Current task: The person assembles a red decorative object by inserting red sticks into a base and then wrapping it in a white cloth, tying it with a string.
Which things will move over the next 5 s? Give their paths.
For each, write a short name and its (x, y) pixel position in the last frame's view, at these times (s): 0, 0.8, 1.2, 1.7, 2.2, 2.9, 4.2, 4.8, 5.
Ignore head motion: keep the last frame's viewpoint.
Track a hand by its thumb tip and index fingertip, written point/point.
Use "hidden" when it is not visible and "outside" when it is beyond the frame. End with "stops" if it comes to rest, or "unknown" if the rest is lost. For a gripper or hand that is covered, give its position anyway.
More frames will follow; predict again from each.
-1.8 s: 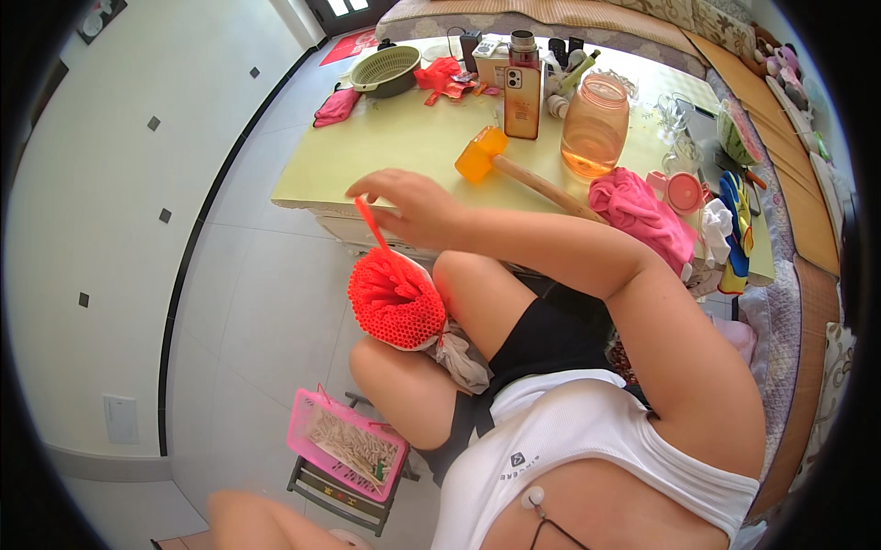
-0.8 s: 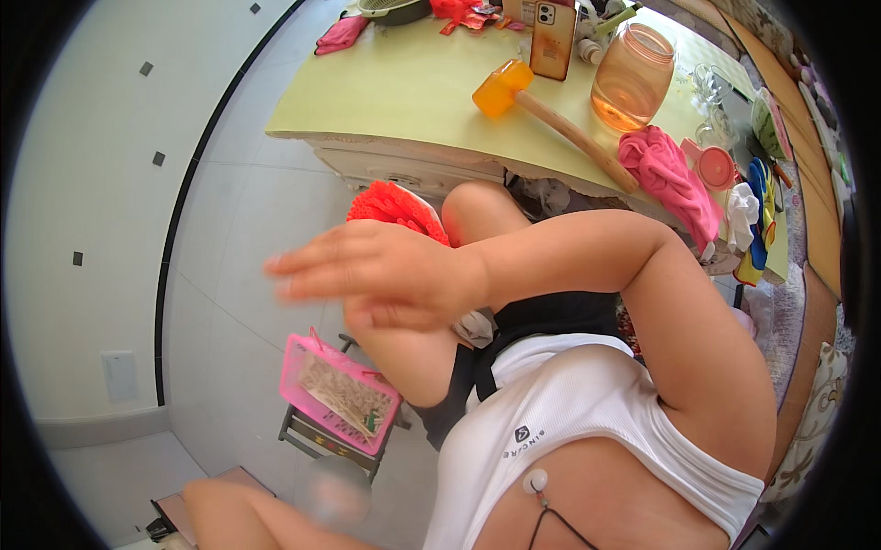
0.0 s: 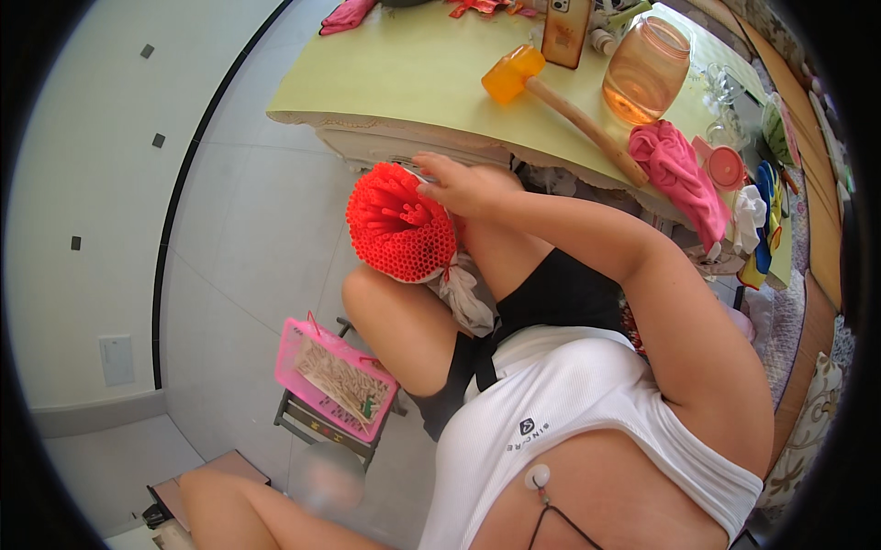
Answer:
bundle of red sticks in white wrap: (403, 230) (398, 235) (393, 230) (388, 205) (393, 206) (406, 190) stops
left hand: (407, 335)/(413, 307) (413, 347)/(415, 330) (445, 249)/(405, 239) (421, 226)/(402, 229) (435, 223)/(422, 218) (434, 240)/(438, 227) (433, 243)/(435, 231) (428, 245)/(423, 228) (429, 247)/(422, 228)
right hand: (417, 195)/(410, 162) (428, 222)/(426, 219) (435, 222)/(437, 218) (430, 237)/(439, 236) (425, 247)/(422, 241) (443, 223)/(443, 218) (440, 209)/(439, 203) (433, 232)/(432, 227) (433, 236)/(431, 228)

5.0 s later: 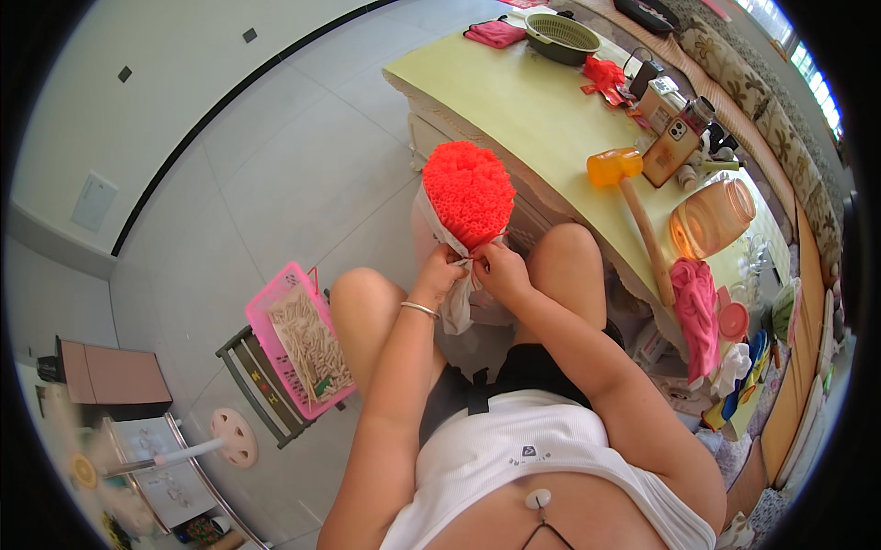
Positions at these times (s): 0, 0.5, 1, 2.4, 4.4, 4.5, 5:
bundle of red sticks in white wrap: (465, 208) (461, 208) (462, 205) (455, 207) (445, 216) (439, 217) (446, 211)
thin red string: (468, 257) (485, 271) (486, 261) (468, 260) hidden hidden hidden
left hand: (466, 270)/(466, 250) (457, 265)/(461, 253) (452, 261)/(452, 246) (454, 270)/(459, 254) (459, 261)/(461, 263) stops
right hand: (476, 263)/(479, 254) (478, 272)/(477, 266) (486, 264)/(486, 261) (489, 261)/(487, 261) (461, 285)/(465, 274) (484, 250)/(487, 259) (461, 254)/(457, 260)

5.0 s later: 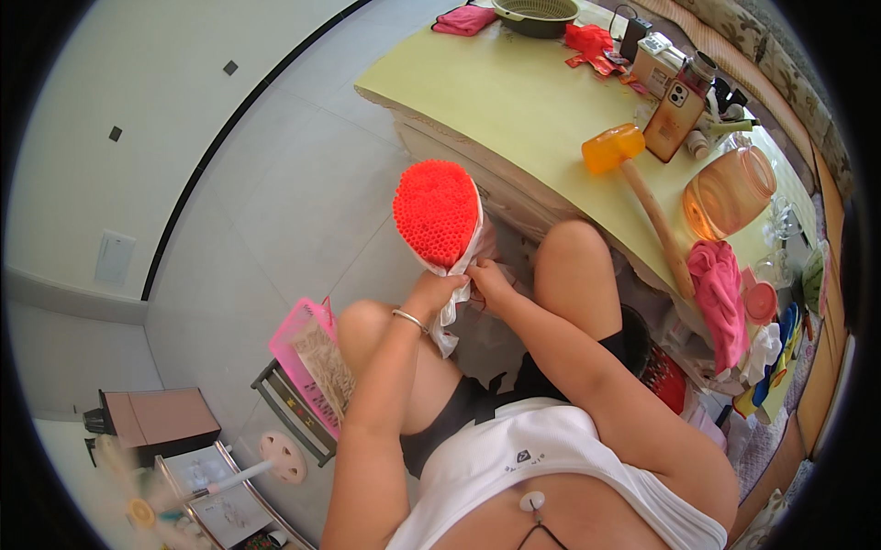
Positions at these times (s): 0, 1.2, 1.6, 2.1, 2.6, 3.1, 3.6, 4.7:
thin red string: hidden (472, 268) (494, 245) (492, 242) (469, 277) (513, 358) (483, 313) (482, 299)
left hand: (461, 277)/(461, 275) (460, 284)/(479, 280) (468, 278)/(474, 265) (475, 276)/(476, 274) (459, 270)/(461, 274) (452, 258)/(454, 260) (454, 266)/(454, 269) (451, 276)/(448, 272)
right hand: (464, 263)/(461, 269) (461, 274)/(468, 270) (469, 287)/(473, 285) (464, 322)/(466, 299) (498, 312)/(492, 288) (546, 356)/(544, 360) (472, 307)/(474, 310) (463, 284)/(463, 284)

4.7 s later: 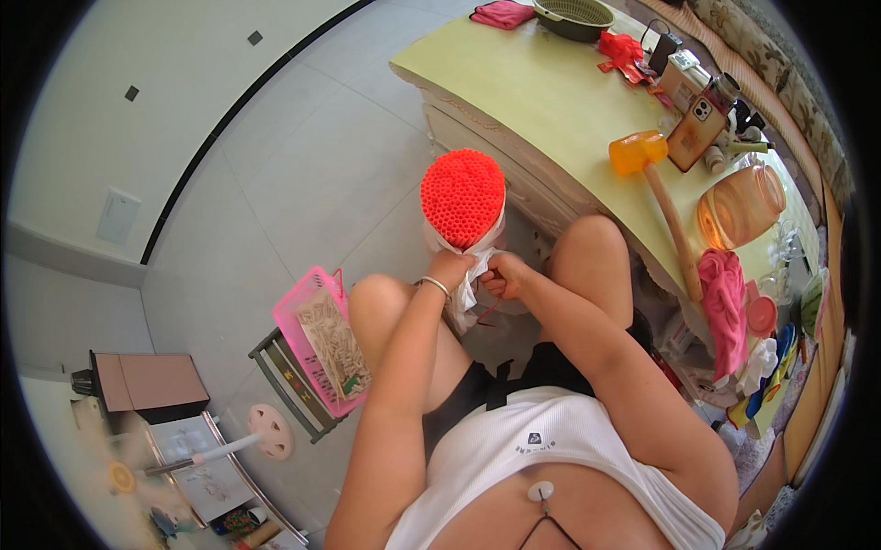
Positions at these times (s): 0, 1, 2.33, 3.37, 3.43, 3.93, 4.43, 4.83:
bundle of red sticks in white wrap: (463, 210) (463, 212) (469, 210) (478, 213) (474, 213) (488, 207) (491, 199) (503, 202)
thin red string: (500, 285) (491, 280) (500, 282) (516, 246) (512, 246) (502, 244) (432, 262) (436, 249)
left hand: (471, 258)/(467, 254) (475, 260)/(476, 262) (482, 261)/(479, 258) (494, 265)/(477, 261) (493, 267)/(474, 261) (502, 260)/(475, 261) (502, 241)/(482, 239) (521, 248)/(504, 255)
right hand: (483, 267)/(483, 267) (487, 267)/(484, 266) (491, 267)/(484, 265) (507, 232)/(503, 241) (505, 235)/(500, 245) (506, 236)/(498, 244) (427, 245)/(432, 246) (400, 257)/(402, 255)

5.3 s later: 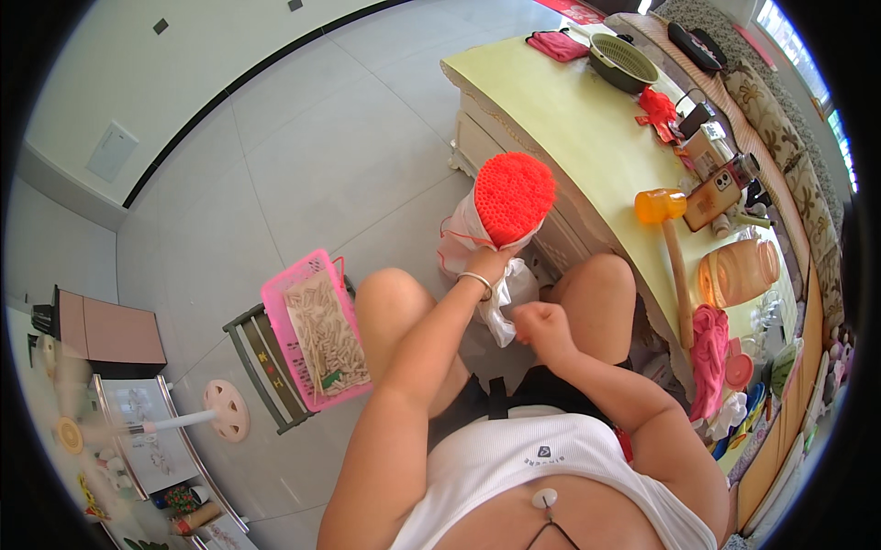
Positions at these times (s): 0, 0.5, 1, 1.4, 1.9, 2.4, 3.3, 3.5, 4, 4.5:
bundle of red sticks in white wrap: (507, 210) (507, 207) (505, 212) (498, 208) (485, 205) (488, 207) (487, 208) (491, 208) (498, 212) (507, 215)
thin red string: (452, 241) (448, 237) (442, 247) (470, 276) (506, 313) (506, 297) (506, 266) (511, 265) (456, 217) (447, 235)
left hand: (515, 245)/(499, 256) (515, 244)/(497, 242) (516, 249)/(508, 254) (509, 241)/(508, 249) (503, 238)/(502, 255) (504, 245)/(505, 253) (509, 279)/(500, 268) (507, 274)/(496, 265) (516, 273)/(506, 268) (531, 273)/(523, 270)
right hand: (517, 312)/(522, 329) (471, 287)/(461, 284) (439, 248)/(421, 245) (458, 277)/(448, 281) (496, 295)/(507, 313) (512, 270)/(515, 273) (556, 216)/(562, 230) (534, 218)/(538, 238) (452, 256)/(461, 263) (462, 276)/(459, 270)

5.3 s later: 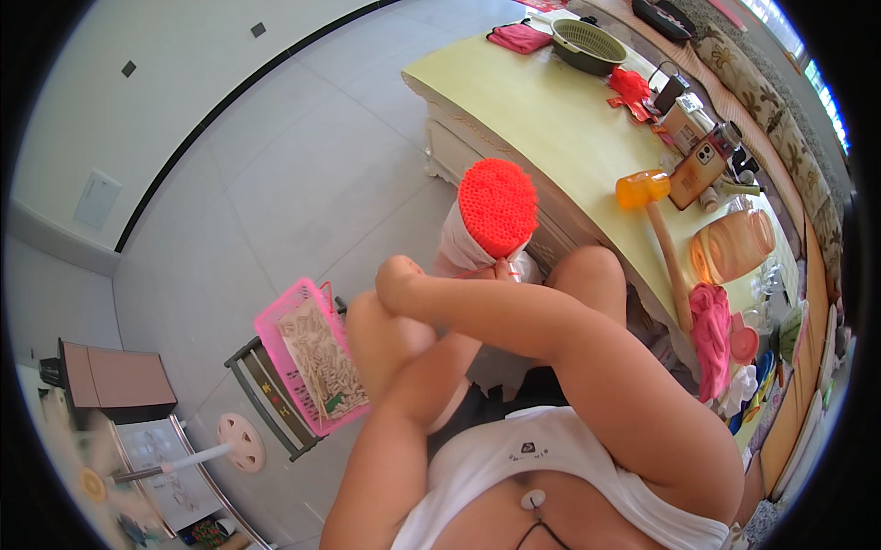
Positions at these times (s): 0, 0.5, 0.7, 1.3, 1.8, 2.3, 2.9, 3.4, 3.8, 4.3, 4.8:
bundle of red sticks in white wrap: (493, 219) (496, 220) (477, 216) (479, 219) (464, 225) (481, 227) (480, 233) (480, 230) (493, 226) stops
thin red string: (458, 274) (447, 270) (432, 270) (430, 272) (472, 275) (500, 281) (498, 283) (492, 289) (505, 281) (504, 277) (493, 275)
left hand: (508, 273)/(502, 267) (496, 254)/(502, 263) (486, 253)/(496, 264) (484, 259)/(488, 267) (468, 267)/(480, 271) (490, 270)/(497, 278) (493, 300)/(481, 297) (494, 299)/(483, 291) (500, 291)/(499, 285) (479, 283)/(483, 279) (466, 266)/(466, 265)
right hand: (412, 300)/(412, 297) (553, 249)/(545, 259) (517, 302)/(512, 298) (478, 260)/(448, 264) (479, 263)/(462, 265) (513, 285)/(520, 289) (539, 236)/(545, 258) (502, 265)/(511, 277) (518, 259)/(513, 273) (526, 253)/(521, 264) (513, 280)/(519, 278)

